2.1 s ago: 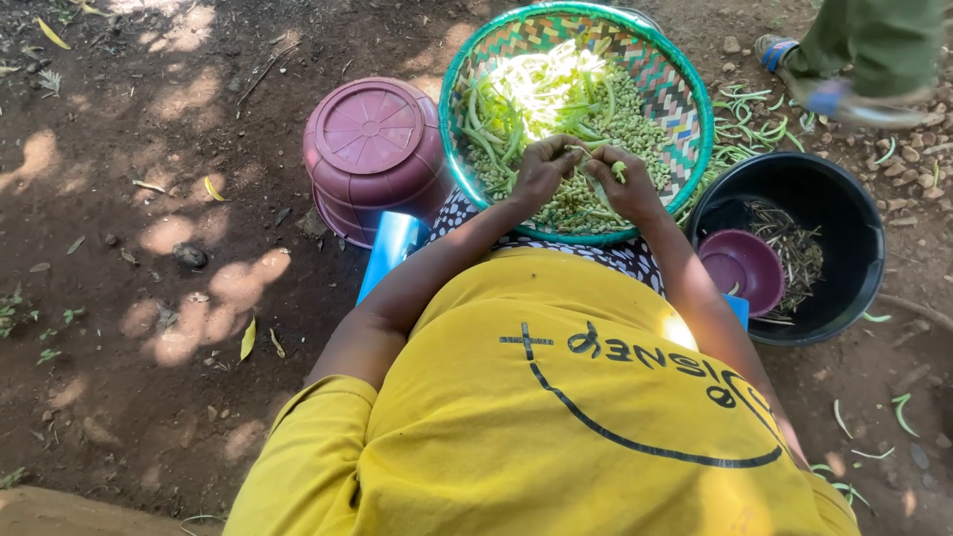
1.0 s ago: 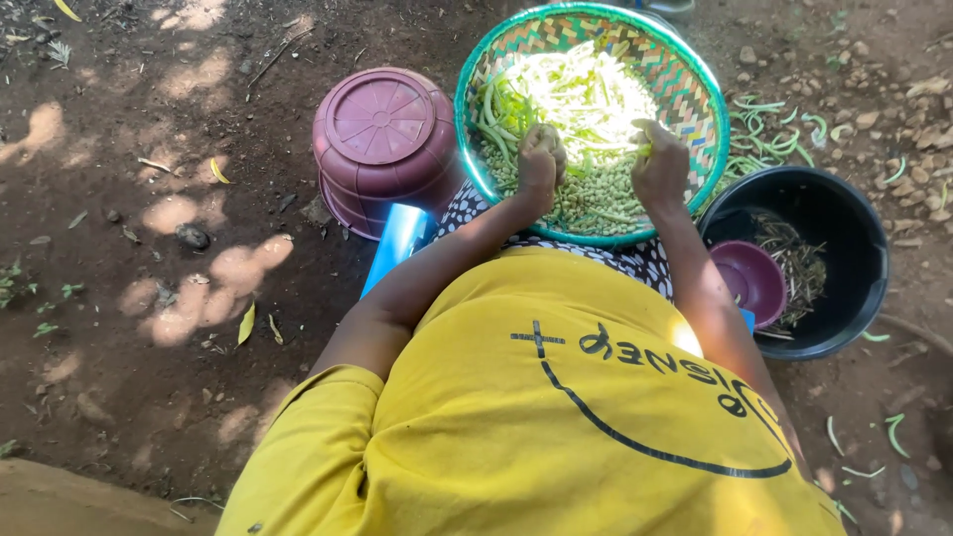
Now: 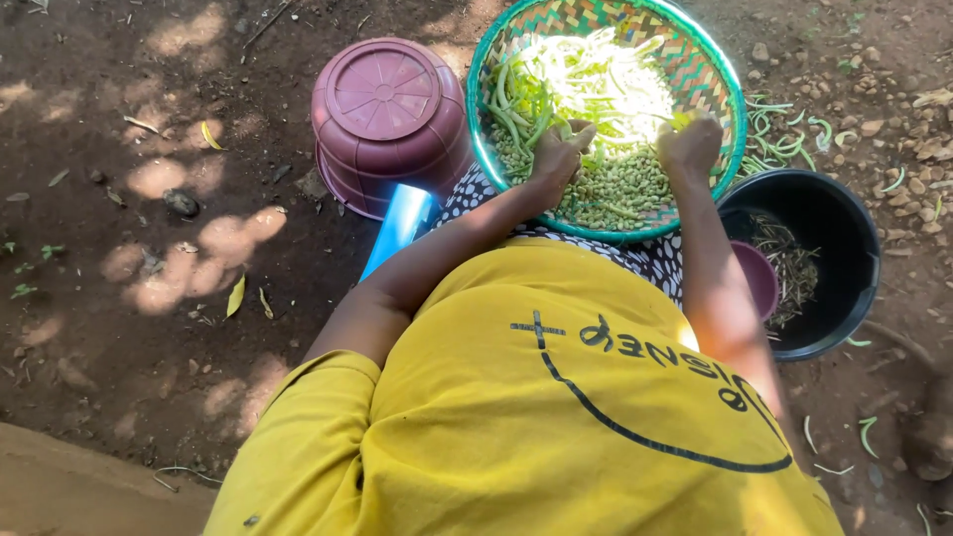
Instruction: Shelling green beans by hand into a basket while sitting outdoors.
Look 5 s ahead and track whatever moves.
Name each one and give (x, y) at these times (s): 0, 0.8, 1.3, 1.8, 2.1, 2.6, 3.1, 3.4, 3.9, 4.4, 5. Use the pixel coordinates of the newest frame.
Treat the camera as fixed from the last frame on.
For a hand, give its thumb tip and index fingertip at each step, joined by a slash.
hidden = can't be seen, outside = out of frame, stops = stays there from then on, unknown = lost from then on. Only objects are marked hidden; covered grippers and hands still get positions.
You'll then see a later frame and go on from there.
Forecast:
handful of green bean pods: (679, 122) (626, 168) (849, 99) outside hidden hidden hidden hidden hidden hidden hidden
green bean pod: hidden hidden hidden hidden hidden (614, 149) (617, 153) (612, 158) (619, 167) (608, 142) (694, 145)
left hand: (591, 122)/(585, 124) (606, 117)/(619, 97) (618, 148)/(629, 134) (609, 154)/(616, 151) (625, 193)/(628, 194) (619, 134)/(612, 135) (624, 151)/(613, 145) (619, 142)/(608, 146) (619, 142)/(615, 143) (612, 137)/(609, 141) (599, 107)/(592, 76)
right hand: (666, 124)/(685, 117) (593, 150)/(593, 147) (831, 102)/(810, 95) (880, 49)/outside (630, 181)/(642, 169) (623, 150)/(619, 148) (610, 157)/(623, 160) (602, 165)/(612, 155) (621, 153)/(614, 158) (621, 151)/(615, 153) (693, 145)/(703, 130)

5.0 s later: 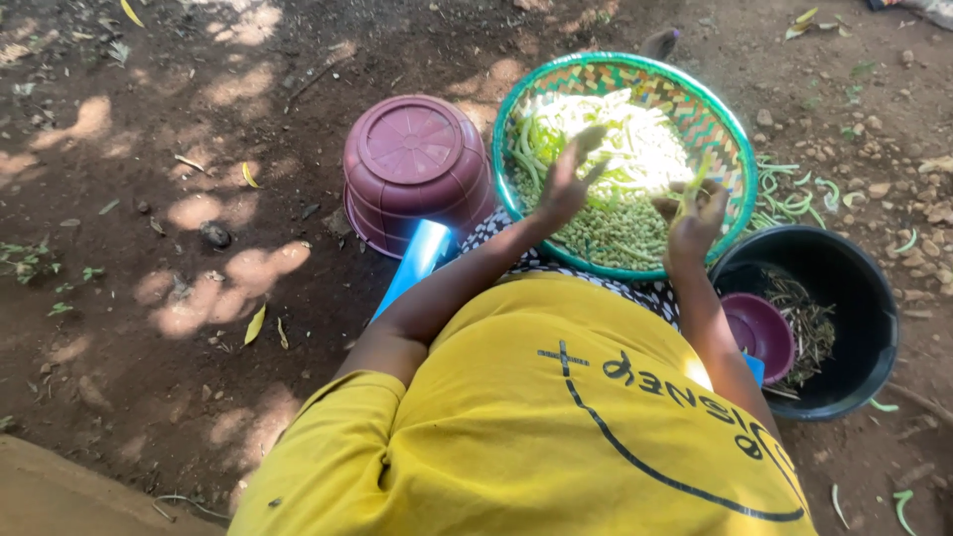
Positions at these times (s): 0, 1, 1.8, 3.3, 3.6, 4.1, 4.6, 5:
handful of green bean pods: hidden hidden (637, 190) (658, 191) (660, 194) (631, 196) stops
left hand: (604, 154)/(598, 127) (663, 76)/(649, 88) (643, 179)/(636, 177) (649, 202)/(652, 195) (652, 192)/(640, 163) (621, 159)/(620, 172) (636, 176)/(631, 182) (609, 149)/(613, 153)
right hand: (692, 190)/(701, 177) (651, 216)/(648, 202) (641, 191)/(633, 191) (656, 184)/(656, 189) (644, 188)/(648, 187) (630, 201)/(622, 199) (627, 191)/(620, 191) (627, 191)/(618, 204)

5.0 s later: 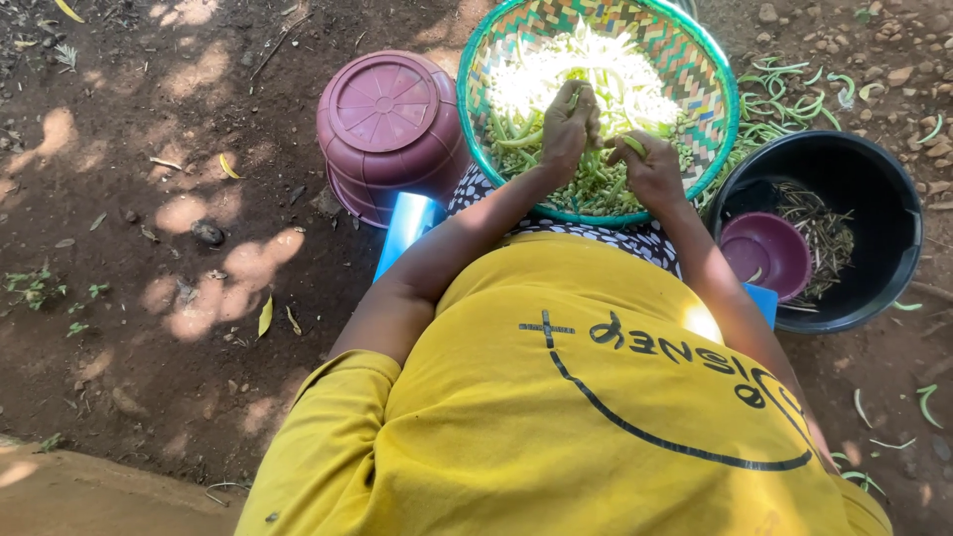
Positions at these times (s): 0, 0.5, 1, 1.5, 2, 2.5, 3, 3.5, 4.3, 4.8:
handful of green bean pods: (628, 144) (656, 133) (617, 119) (580, 104) (613, 122) (614, 132) (605, 125) (554, 99) (588, 118) (598, 118)
left hand: (591, 91)/(596, 95) (633, 130)/(619, 125) (626, 128)/(624, 127) (600, 104)/(599, 98) (633, 126)/(628, 110) (638, 144)/(635, 126) (622, 128)/(621, 115) (562, 94)/(566, 88) (619, 116)/(608, 122) (629, 127)/(618, 116)
right hand: (616, 137)/(608, 152) (646, 125)/(638, 118) (646, 129)/(628, 104) (624, 173)/(618, 163) (637, 140)/(626, 144) (636, 138)/(624, 143) (622, 151)/(626, 144) (595, 172)/(596, 168) (615, 152)/(618, 149) (617, 143)/(622, 145)

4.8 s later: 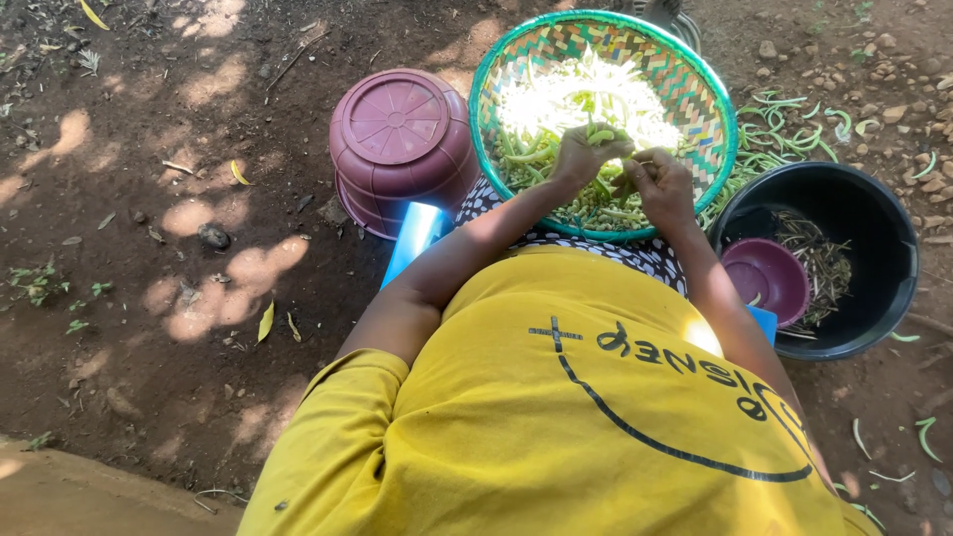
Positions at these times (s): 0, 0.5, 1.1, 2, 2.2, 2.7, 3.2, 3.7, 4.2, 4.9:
handful of green bean pods: (603, 137) (600, 138) (566, 121) (604, 138) (610, 146) (599, 131) (572, 119) hidden hidden (610, 130)
left hand: (633, 146)/(622, 136) (622, 134)/(620, 140) (569, 106)/(579, 118) (630, 149)/(622, 142) (634, 157)/(628, 147) (607, 132)/(609, 131) (591, 117)/(583, 126) (599, 185)/(602, 178) (606, 167)/(616, 159) (641, 130)/(625, 127)
right hand: (621, 161)/(625, 163) (629, 165)/(622, 159) (614, 173)/(606, 164) (631, 157)/(627, 156) (636, 158)/(628, 162) (625, 168)/(619, 157) (613, 209)/(607, 203) (656, 158)/(649, 161) (648, 160)/(640, 149) (631, 145)/(641, 126)

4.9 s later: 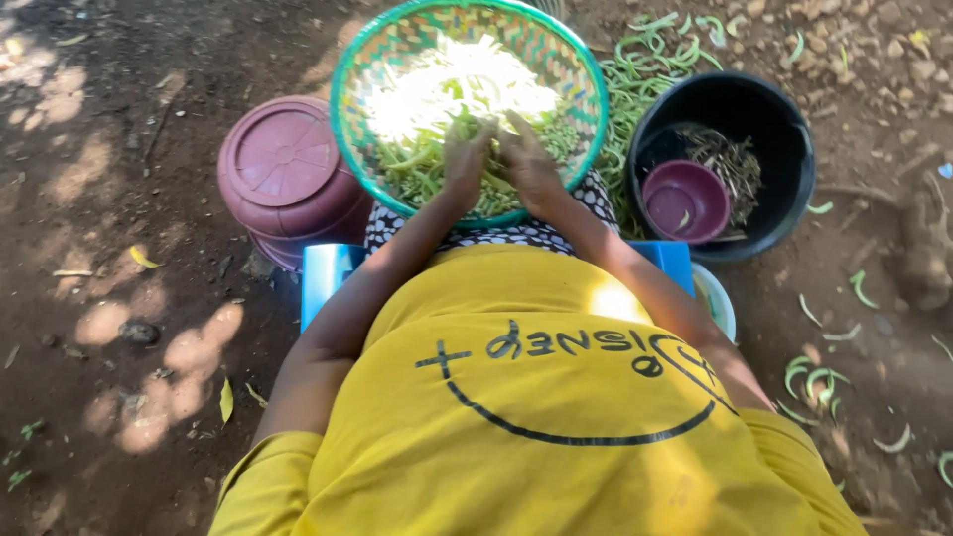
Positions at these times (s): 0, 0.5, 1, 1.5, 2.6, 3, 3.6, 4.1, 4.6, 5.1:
handful of green bean pods: (474, 128) (490, 127) (529, 116) (784, 39) hidden hidden hidden hidden hidden hidden
handful of green bean pods: hidden hidden hidden hidden (529, 116) (539, 133) (508, 160) (494, 155) (496, 150) (519, 155)
left hand: (501, 121)/(488, 121) (508, 138)/(487, 108) (494, 131)/(500, 122) (467, 131)/(478, 126) (484, 176)/(483, 148) (480, 139)/(487, 129) (486, 132)/(481, 124) (461, 125)/(466, 120) (492, 146)/(480, 119) (464, 129)/(471, 112)
right hand: (497, 138)/(503, 115) (486, 152)/(484, 135) (527, 123)/(519, 129) (805, 43)/(845, 31) (549, 100)/(546, 110) (527, 121)/(537, 113) (497, 151)/(498, 147) (491, 164)/(479, 145) (487, 149)/(482, 145) (520, 125)/(511, 134)

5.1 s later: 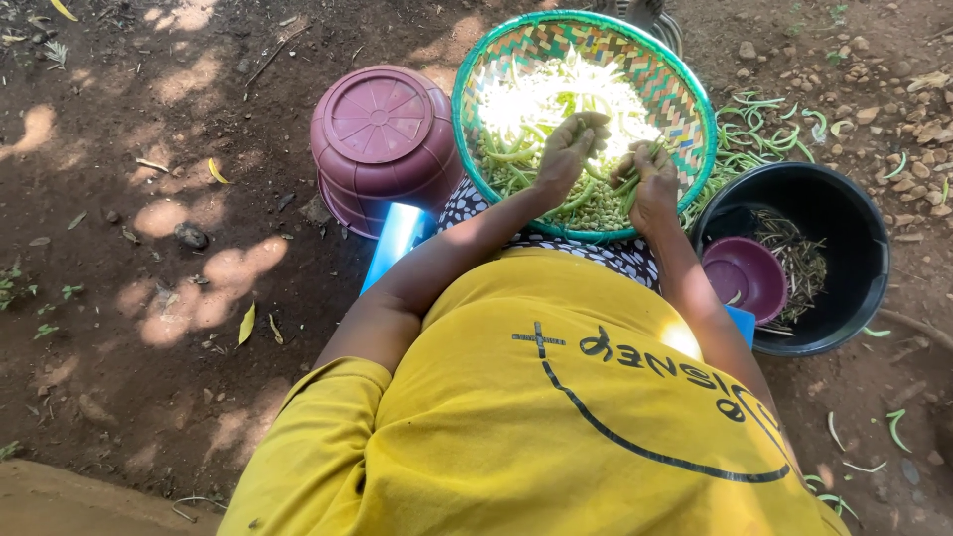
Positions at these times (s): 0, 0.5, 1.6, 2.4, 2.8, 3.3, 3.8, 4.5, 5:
handful of green bean pods: (633, 171) (623, 165) (610, 156) (610, 161) (614, 163) (614, 167) (660, 156) (825, 111) hidden
left hand: (589, 131)/(603, 117) (588, 130)/(595, 108) (617, 142)/(609, 142) (606, 131)/(606, 138) (612, 138)/(616, 147) (576, 116)/(606, 106) (619, 158)/(618, 144) (605, 193)/(591, 168) (593, 153)/(592, 148)
right hand: (645, 143)/(633, 149) (610, 152)/(608, 154) (590, 162)/(597, 163) (609, 177)/(598, 156) (589, 169)/(593, 161) (592, 163)/(594, 161) (660, 139)/(656, 142) (826, 79)/(825, 77) (674, 121)/(691, 99)

